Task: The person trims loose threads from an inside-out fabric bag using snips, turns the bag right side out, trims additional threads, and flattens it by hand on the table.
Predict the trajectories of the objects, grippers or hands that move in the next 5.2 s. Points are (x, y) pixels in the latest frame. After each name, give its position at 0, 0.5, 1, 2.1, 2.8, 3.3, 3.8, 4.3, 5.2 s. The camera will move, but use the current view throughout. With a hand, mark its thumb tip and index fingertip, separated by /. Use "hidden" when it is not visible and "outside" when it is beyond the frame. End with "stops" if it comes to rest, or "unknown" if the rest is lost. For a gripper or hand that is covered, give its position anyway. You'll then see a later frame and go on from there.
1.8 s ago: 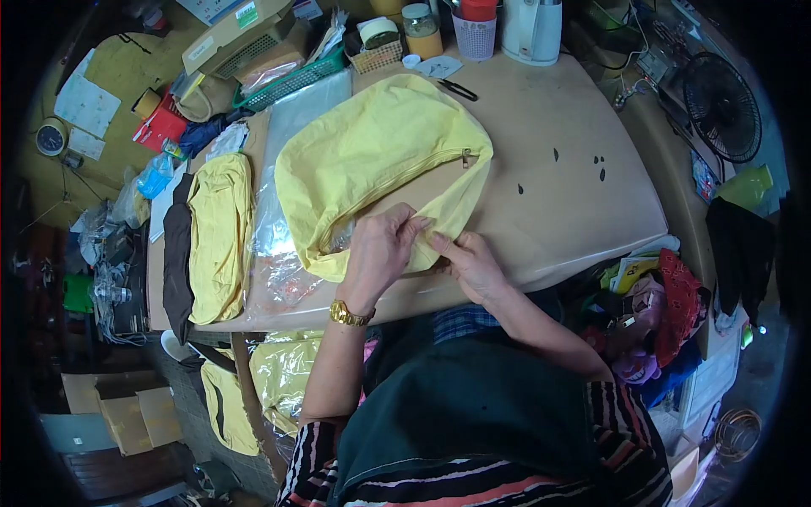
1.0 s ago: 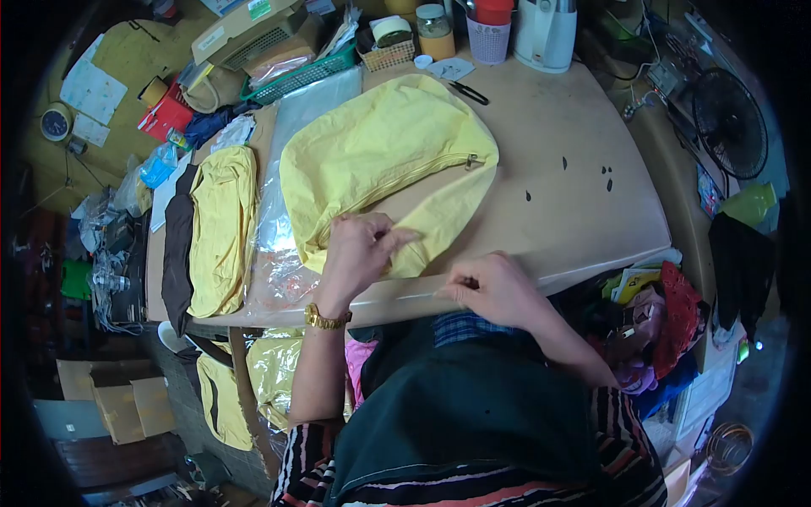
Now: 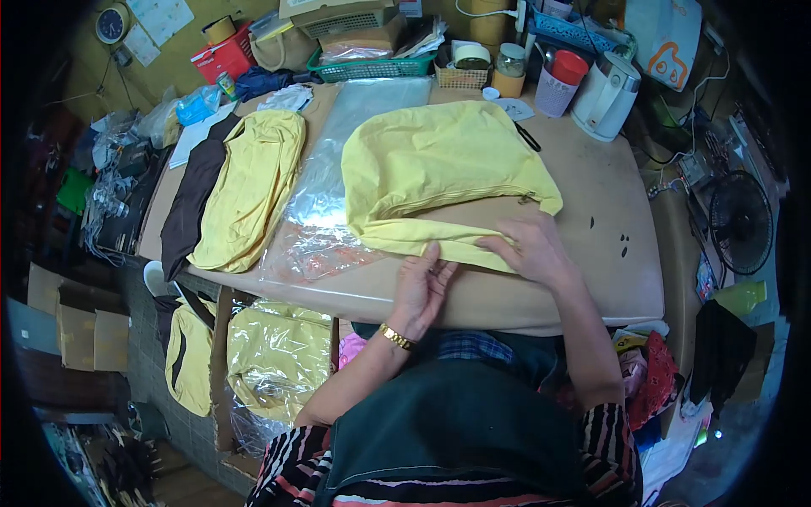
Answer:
yellow fabric shoulder bag: (444, 162) (492, 171) (493, 175) (488, 173) (477, 178) stops
left hand: (433, 245)/(438, 238) (447, 249)/(452, 239) (457, 262)/(466, 254) (436, 251)/(447, 255) (418, 242)/(432, 231) (445, 257)/(451, 238) (449, 258)/(456, 238) (454, 262)/(458, 246) (435, 257)/(450, 243)
right hand: (482, 247)/(499, 242) (483, 244)/(500, 238) (443, 254)/(449, 241) (462, 237)/(470, 240) (502, 294)/(510, 281) (460, 255)/(471, 245) (463, 242)/(471, 245) (447, 251)/(454, 245) (460, 234)/(474, 234)

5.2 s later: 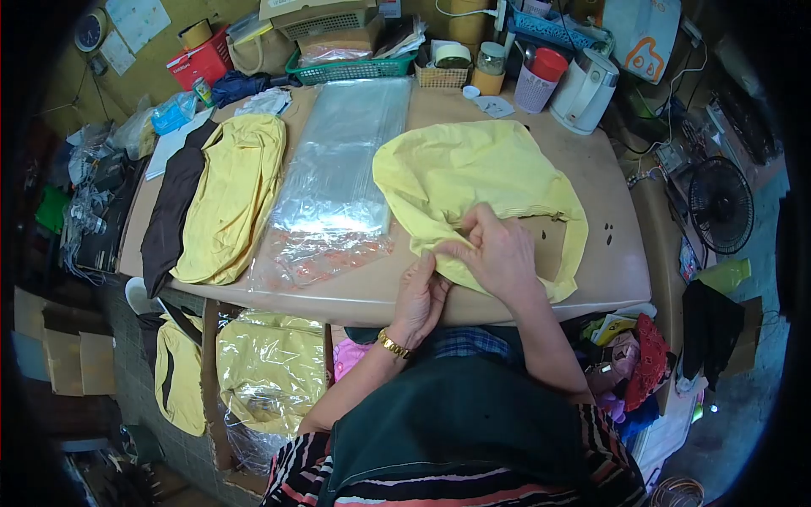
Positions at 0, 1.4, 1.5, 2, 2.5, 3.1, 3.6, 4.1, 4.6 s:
yellow fabric shoulder bag: (474, 175) (459, 196) (461, 203) (476, 232) (477, 226) (479, 236) (483, 224) (517, 162) (487, 217)
left hand: (431, 255)/(444, 240) (310, 240)/(329, 225) (317, 245)/(334, 233) (335, 203)/(329, 193) (383, 172)/(376, 180) (388, 186)/(384, 191) (379, 164)/(372, 166) (346, 201)/(359, 188) (389, 243)/(390, 231)
right hand: (456, 231)/(471, 230) (543, 288)/(544, 273) (550, 288)/(549, 278) (566, 204)/(571, 190) (542, 185)/(548, 177) (540, 201)/(547, 202) (564, 181)/(562, 182) (627, 218)/(621, 203) (561, 247)/(564, 237)

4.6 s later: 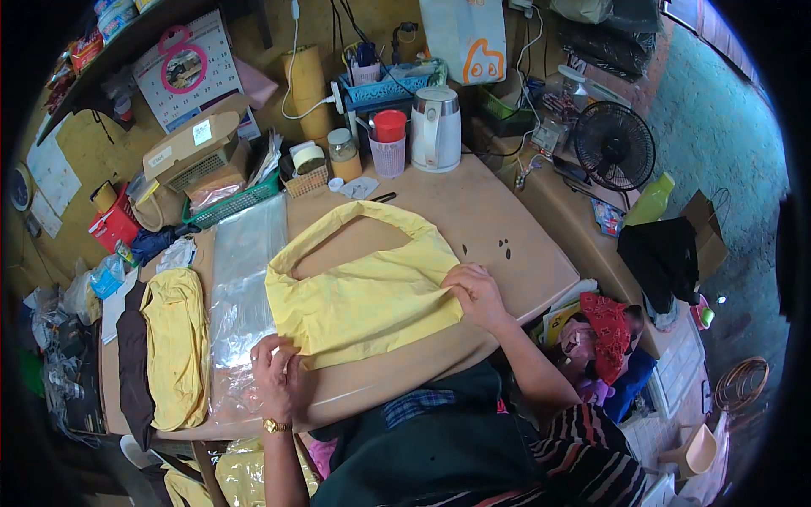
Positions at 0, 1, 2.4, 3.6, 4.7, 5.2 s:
yellow fabric shoulder bag: (365, 302) (368, 302) (352, 319) (363, 328) (357, 321) (361, 316)
left hand: (296, 355)/(291, 347) (311, 347)/(311, 349) (311, 357)/(310, 365) (318, 352)/(318, 352) (316, 358)/(301, 358) (338, 367)/(331, 359)
right hand: (450, 291)/(446, 283) (458, 268)/(454, 270) (331, 336)/(336, 336) (333, 336)/(335, 339) (328, 344)/(330, 334) (302, 315)/(320, 313)

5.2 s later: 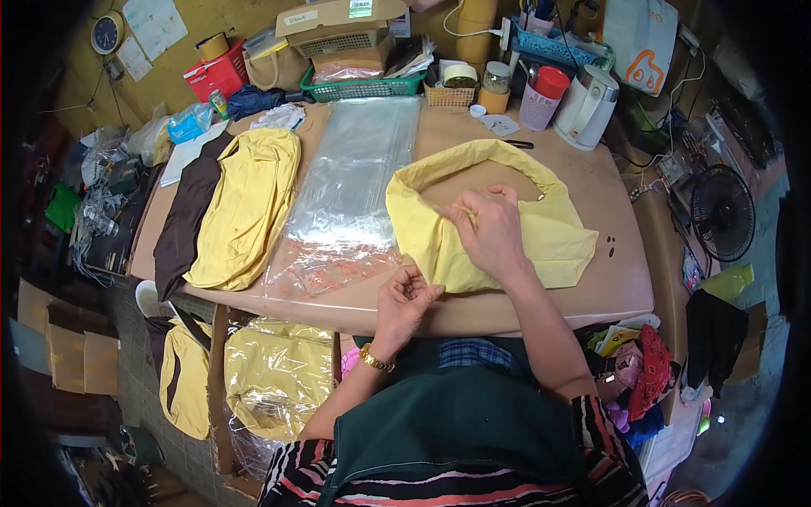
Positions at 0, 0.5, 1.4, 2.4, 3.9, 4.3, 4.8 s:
yellow fabric shoulder bag: (492, 241) (488, 244) (483, 253) (463, 255) (506, 257) (491, 255) (511, 240)
left hand: (437, 283)/(431, 272) (435, 278)/(423, 271) (410, 253)/(405, 243) (363, 229)/(363, 233) (489, 279)/(479, 252) (398, 214)/(392, 223) (390, 207)/(390, 217)
right hand: (440, 213)/(456, 219) (436, 186)/(463, 201) (546, 234)/(554, 227) (541, 232)/(542, 237) (573, 250)/(576, 249) (573, 239)/(573, 238) (606, 234)/(606, 233)

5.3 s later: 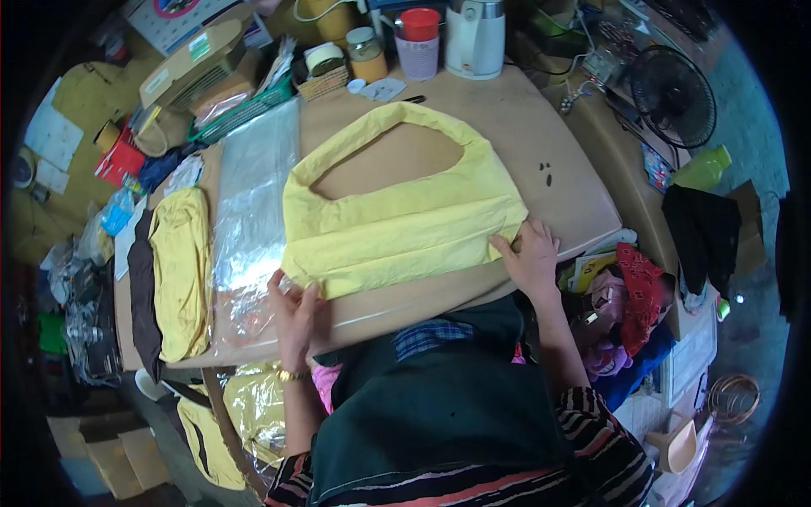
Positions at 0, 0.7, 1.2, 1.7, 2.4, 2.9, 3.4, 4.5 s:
yellow fabric shoulder bag: (403, 231) (381, 241) (396, 239) (404, 238) (424, 244) (410, 241) (410, 240) (410, 231)
left hand: (309, 286)/(292, 277) (305, 283)/(291, 264) (302, 283)/(299, 281) (295, 264)/(294, 270) (315, 270)/(304, 258) (327, 294)/(328, 296) (338, 309)/(338, 297) (319, 315)/(296, 280)
right hand: (503, 236)/(518, 228) (492, 234)/(495, 220) (514, 228)/(510, 224) (516, 208)/(531, 193) (531, 250)/(555, 217) (519, 244)/(512, 241) (525, 237)/(518, 225) (456, 218)/(458, 176)

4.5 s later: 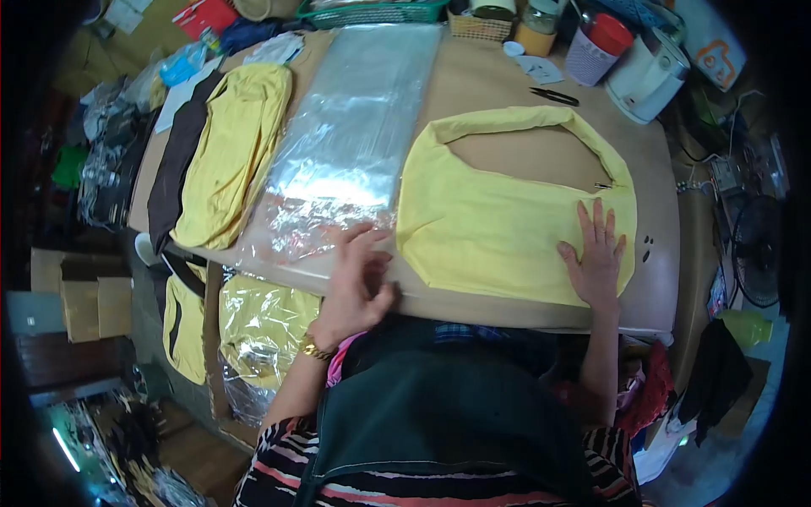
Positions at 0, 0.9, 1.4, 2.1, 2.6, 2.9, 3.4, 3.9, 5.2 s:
yellow fabric shoulder bag: (509, 231) (512, 239) (510, 235) (516, 246) (519, 243) (518, 243) (518, 242) (516, 241) (494, 249)
left hand: (384, 278)/(378, 230) (356, 257)/(361, 241) (479, 333)/(486, 292) (427, 303)/(432, 278) (393, 253)/(411, 222) (396, 253)/(417, 231) (388, 241)/(395, 233) (391, 221)/(378, 205) (511, 330)/(527, 267)
right hand: (560, 245)/(583, 207) (562, 251)/(582, 211) (538, 244)/(559, 205) (407, 250)/(430, 166) (415, 285)/(426, 229) (415, 285)/(426, 230) (420, 278)/(408, 238) (416, 287)/(404, 256) (599, 272)/(599, 248)

